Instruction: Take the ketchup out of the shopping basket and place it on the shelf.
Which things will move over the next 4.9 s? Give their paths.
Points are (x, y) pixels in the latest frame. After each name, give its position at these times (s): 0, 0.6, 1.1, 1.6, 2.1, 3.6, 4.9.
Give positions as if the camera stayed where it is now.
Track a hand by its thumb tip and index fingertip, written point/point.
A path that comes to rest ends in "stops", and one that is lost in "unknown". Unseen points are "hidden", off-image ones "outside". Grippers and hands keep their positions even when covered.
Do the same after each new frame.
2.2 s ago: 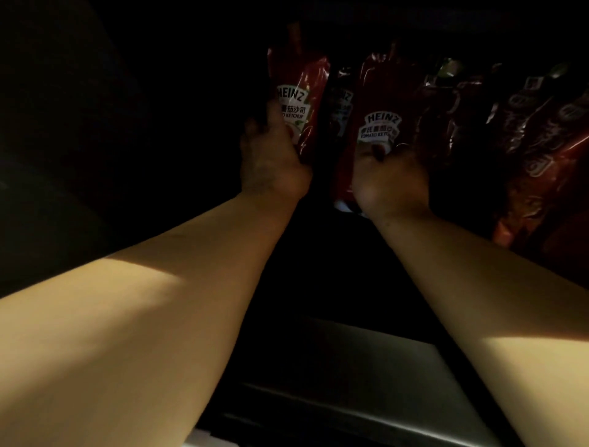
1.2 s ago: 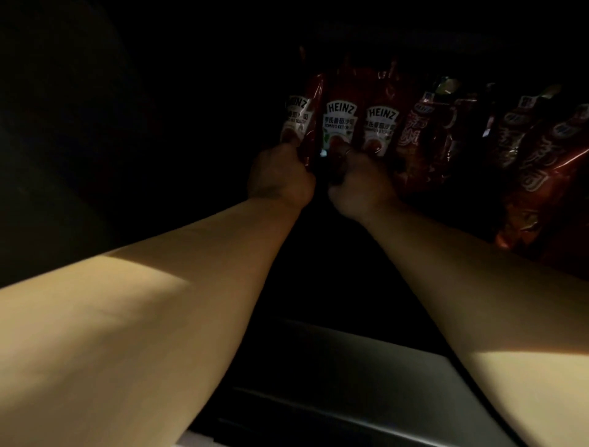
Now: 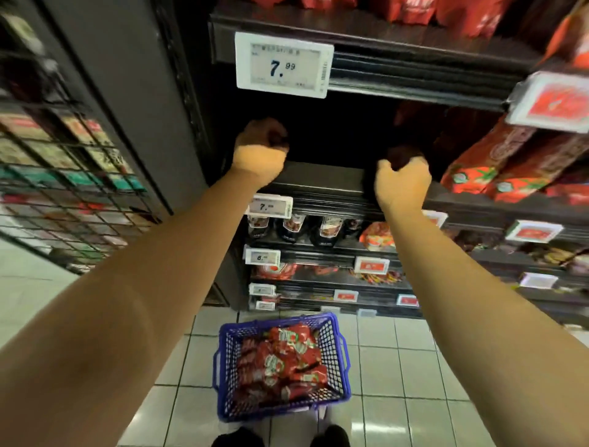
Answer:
red Heinz ketchup pouch: hidden hidden (256, 390) (261, 392) (258, 390) (272, 303) (312, 174)
red Heinz ketchup pouch: hidden (305, 382) (305, 382) (300, 376) (303, 376) (331, 291) (402, 177)
left hand: (279, 147)/(282, 138) (247, 381)/(243, 373) (254, 423)/(253, 417) (258, 377)/(235, 385) (251, 381)/(239, 385) (294, 381)/(289, 329) (327, 168)/(325, 166)
right hand: (385, 164)/(386, 159) (378, 368)/(376, 359) (319, 383)/(319, 383) (277, 382)/(288, 378) (284, 392)/(292, 391) (315, 335)/(312, 303) (392, 163)/(371, 166)

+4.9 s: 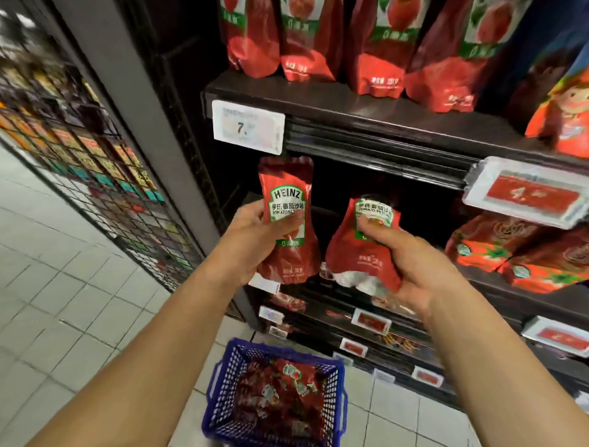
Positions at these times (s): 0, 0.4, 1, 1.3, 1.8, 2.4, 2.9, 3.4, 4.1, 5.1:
red Heinz ketchup pouch: (288, 218) (298, 189) (347, 106) (338, 98) (340, 101) (342, 99) (368, 95) (371, 93) (377, 94) (377, 94)
red Heinz ketchup pouch: (368, 238) (350, 212) (370, 190) (372, 162) (384, 111) (406, 99) (406, 98) (404, 94) (414, 96) (418, 100)
left hand: (302, 215)/(301, 213) (308, 185)/(303, 190) (352, 109)/(347, 104) (348, 114)/(337, 91) (350, 133)/(337, 96) (350, 128)/(337, 93) (366, 125)/(356, 87) (362, 127)/(356, 93) (351, 126)/(353, 109) (343, 140)/(337, 118)
right hand: (355, 222)/(343, 221) (347, 200)/(340, 219) (377, 171)/(373, 187) (373, 151)/(367, 156) (389, 99)/(391, 98) (423, 99)/(431, 85) (381, 107)/(425, 88) (382, 110)/(420, 103) (389, 124)/(419, 104) (350, 140)/(368, 119)

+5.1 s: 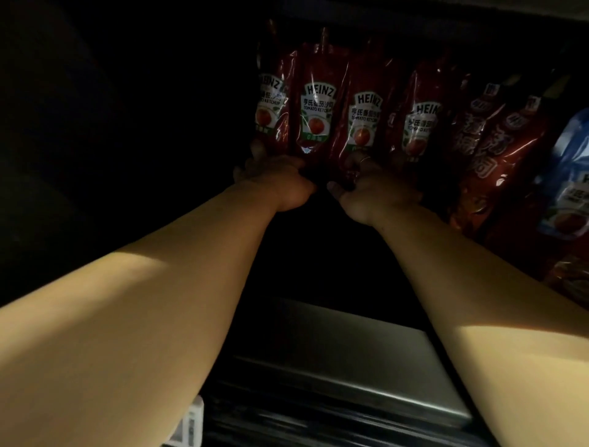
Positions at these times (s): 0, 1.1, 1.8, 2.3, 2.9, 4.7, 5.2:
red Heinz ketchup pouch: hidden outside outside outside outside (206, 283) (249, 178)
red Heinz ketchup pouch: hidden outside outside outside outside (500, 400) (438, 223)
left hand: (318, 184)/(305, 157) outside outside outside outside (175, 229)/(210, 235) unknown
right hand: (327, 185)/(348, 158) outside outside outside outside (441, 384)/(408, 358) (413, 239)/(415, 227)

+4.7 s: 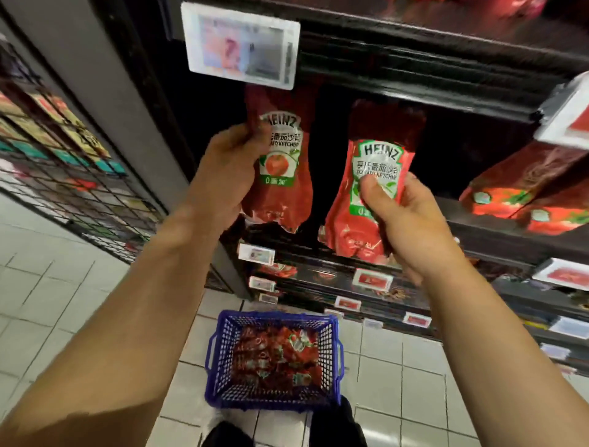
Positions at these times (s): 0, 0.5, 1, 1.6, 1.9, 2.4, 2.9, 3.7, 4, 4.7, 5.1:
red Heinz ketchup pouch: (279, 152) (287, 89) (293, 42) (271, 23) (285, 2) (286, 4) outside outside (286, 1) hidden hidden
red Heinz ketchup pouch: (375, 180) (391, 120) (388, 92) (350, 31) (352, 27) (348, 25) (336, 16) (326, 14) (326, 15) hidden hidden
right hand: (364, 180)/(358, 177) (371, 130)/(381, 122) (366, 95)/(380, 85) (334, 56)/(367, 31) (343, 49)/(377, 31) (345, 62)/(371, 33) (334, 59)/(347, 36) (320, 63)/(342, 40) (315, 72)/(343, 55) (369, 113)/(383, 97) (403, 175)/(408, 174)

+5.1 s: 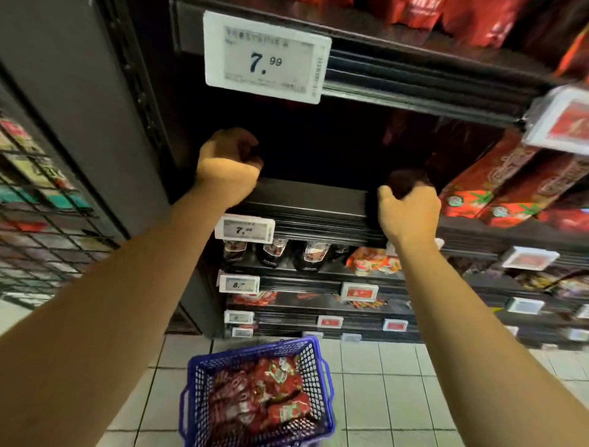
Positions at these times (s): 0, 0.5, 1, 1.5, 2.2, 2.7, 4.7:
red Heinz ketchup pouch: hidden hidden (227, 380) (228, 378) (228, 385) (268, 359) (306, 63)
red Heinz ketchup pouch: (276, 371) (276, 371) (276, 371) (270, 371) (294, 392) (341, 367) (378, 142)
left hand: (255, 157)/(254, 142) (230, 329)/(230, 325) (243, 404)/(237, 389) (244, 384)/(238, 379) (216, 363)/(221, 358) (269, 295)/(278, 317) (329, 85)/(318, 54)
right hand: (388, 186)/(390, 185) (339, 344)/(339, 342) (287, 391)/(287, 386) (276, 379)/(282, 382) (311, 367)/(309, 364) (321, 318)/(294, 319) (375, 134)/(358, 142)

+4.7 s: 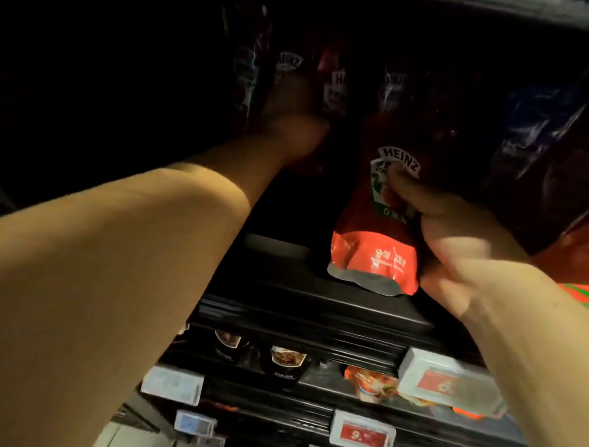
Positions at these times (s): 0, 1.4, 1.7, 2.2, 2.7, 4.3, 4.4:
red Heinz ketchup pouch: (296, 90) (325, 98) (323, 96) (342, 98) (342, 98) hidden hidden
red Heinz ketchup pouch: (391, 192) (382, 106) (375, 102) (395, 93) (409, 89) hidden hidden
left hand: (324, 116)/(313, 81) (321, 142)/(290, 90) (312, 144)/(289, 90) (294, 125)/(296, 111) (281, 119)/(210, 80) outside outside
right hand: (383, 175)/(361, 189) (381, 138)/(400, 131) (364, 124)/(404, 90) (346, 126)/(396, 89) (326, 141)/(391, 99) outside outside

